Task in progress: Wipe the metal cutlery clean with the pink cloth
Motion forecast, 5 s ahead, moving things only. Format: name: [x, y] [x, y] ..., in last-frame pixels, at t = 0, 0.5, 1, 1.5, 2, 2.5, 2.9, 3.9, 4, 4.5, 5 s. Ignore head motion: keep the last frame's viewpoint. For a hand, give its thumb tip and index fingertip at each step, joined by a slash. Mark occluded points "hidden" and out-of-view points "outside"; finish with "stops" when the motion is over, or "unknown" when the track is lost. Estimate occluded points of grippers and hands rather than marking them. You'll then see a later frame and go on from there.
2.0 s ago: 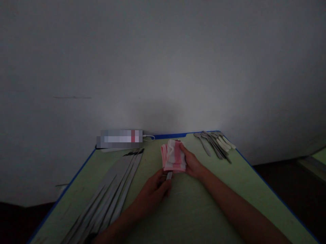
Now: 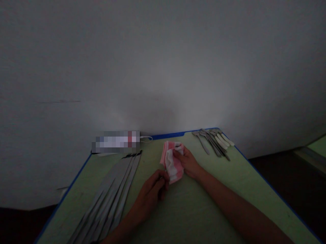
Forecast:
pink and white cloth: [172, 160] [172, 155] [172, 155] [173, 159] [163, 159] [178, 155] stops
metal spoon: [166, 170] [168, 171] [168, 170] [170, 173] [167, 166] [175, 168] [174, 168] [168, 161] stops
left hand: [166, 178]/[169, 182] [167, 178]/[171, 181] [165, 183]/[169, 184] [169, 185]/[172, 190] [171, 179]/[171, 187] [169, 181]/[173, 188] [170, 178]/[172, 185] [163, 175]/[168, 175] [164, 175]/[168, 175] [165, 175]/[169, 177] [164, 174]/[168, 174]
right hand: [175, 152]/[173, 149] [179, 145]/[174, 147] [178, 146]/[174, 148] [178, 149]/[174, 147] [172, 152]/[166, 153] [191, 143]/[182, 147] [189, 143]/[181, 147] [185, 146]/[176, 145] stops

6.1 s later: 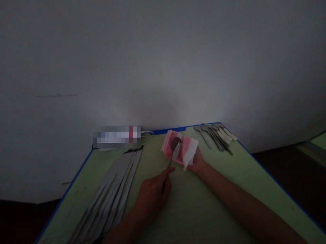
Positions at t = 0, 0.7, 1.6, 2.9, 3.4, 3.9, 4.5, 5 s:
pink and white cloth: hidden [182, 148] [178, 150] [172, 152] [175, 149] [177, 143] [182, 157] [182, 170]
metal spoon: [171, 161] [169, 159] [171, 159] [168, 166] [167, 165] [173, 164] [179, 141] [173, 143]
left hand: [169, 179]/[174, 170] [166, 177]/[173, 172] [167, 172]/[170, 166] [169, 172]/[172, 169] [166, 170]/[171, 171] [172, 176]/[175, 181] [153, 130]/[151, 130] [166, 158]/[166, 155]

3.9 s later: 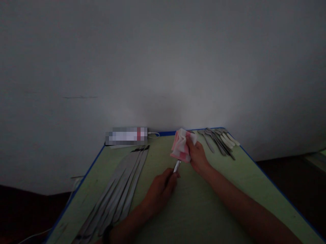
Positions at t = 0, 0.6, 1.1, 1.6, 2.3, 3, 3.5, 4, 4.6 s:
pink and white cloth: [182, 145] [186, 157] [186, 170] [190, 163] [189, 167] [196, 167] [197, 161] [194, 162] [184, 162]
metal spoon: [178, 164] [184, 142] [179, 144] [172, 146] [167, 159] [171, 155] [173, 151] stops
left hand: [176, 174]/[178, 180] [163, 131]/[160, 132] [173, 157]/[172, 155] [164, 145]/[161, 150] [172, 165]/[182, 154] [177, 154]/[164, 163] [165, 146]/[153, 163] [172, 149]/[160, 167] [169, 152]/[168, 158]
right hand: [188, 139]/[183, 138] [184, 147]/[181, 150] [186, 163]/[184, 163] [184, 157]/[180, 158] [179, 161]/[183, 166] [185, 159]/[187, 164] [189, 154]/[185, 159] [184, 158]/[182, 162] [178, 153]/[179, 156]

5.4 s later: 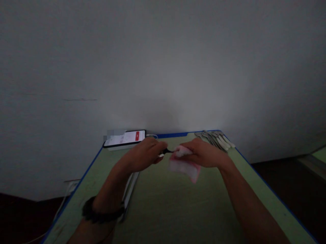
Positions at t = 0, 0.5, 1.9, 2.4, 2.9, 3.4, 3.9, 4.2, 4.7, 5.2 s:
pink and white cloth: [184, 164] [186, 144] [180, 139] [187, 132] [192, 136] [192, 132] [184, 133] [188, 129] [193, 122] [184, 135]
metal spoon: [172, 151] [172, 126] [170, 144] [178, 141] [182, 142] [184, 138] [175, 137] [169, 135] [171, 136] [170, 139]
left hand: [163, 151]/[163, 156] [158, 132]/[166, 134] [172, 146]/[171, 156] [179, 144]/[180, 150] [180, 147]/[179, 155] [184, 143]/[186, 152] [175, 142]/[176, 152] [166, 141]/[168, 150] [168, 142]/[168, 151] [165, 144]/[162, 152]
right hand: [179, 158]/[178, 159] [186, 139]/[179, 139] [178, 139]/[182, 129] [191, 126]/[188, 126] [189, 134]/[187, 130] [200, 123]/[189, 129] [187, 127]/[183, 127] [199, 119]/[190, 119] [204, 117]/[191, 115] [191, 124]/[182, 126]

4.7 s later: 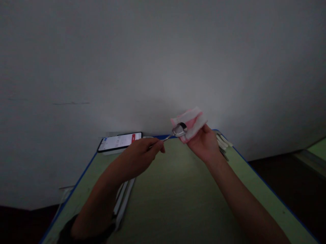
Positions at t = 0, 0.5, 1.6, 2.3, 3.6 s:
pink and white cloth: [190, 123] [181, 137] [175, 148] [170, 147] [176, 128]
metal spoon: [167, 138] [167, 141] [162, 143] [159, 141] [163, 135]
left hand: [164, 144]/[165, 153] [161, 146]/[159, 155] [162, 147]/[160, 157] [161, 146]/[159, 156] [158, 136]/[159, 147]
right hand: [200, 118]/[187, 116] [187, 125]/[178, 128] [175, 149]/[169, 146] [173, 149]/[164, 139] [181, 138]/[175, 121]

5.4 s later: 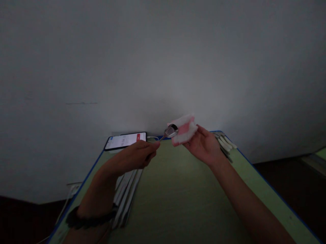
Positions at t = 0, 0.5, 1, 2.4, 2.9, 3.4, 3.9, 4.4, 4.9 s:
pink and white cloth: [183, 129] [175, 139] [177, 143] [178, 138] [179, 137] [182, 136] [179, 138] stops
metal spoon: [161, 138] [166, 145] [166, 145] [167, 143] stops
left hand: [160, 153]/[155, 158] [164, 151]/[154, 165] [161, 154]/[153, 165] [165, 146]/[160, 157] [163, 146]/[166, 154] [166, 145]/[169, 154] [169, 143]/[170, 153] [166, 147]/[167, 157] [166, 145]/[165, 156]
right hand: [197, 125]/[185, 124] [179, 137]/[175, 134] [179, 140]/[177, 137] [182, 133]/[178, 132] [179, 136]/[179, 133] [186, 130]/[183, 134] [184, 131]/[177, 132] [185, 138]/[181, 136] [183, 134]/[181, 137]

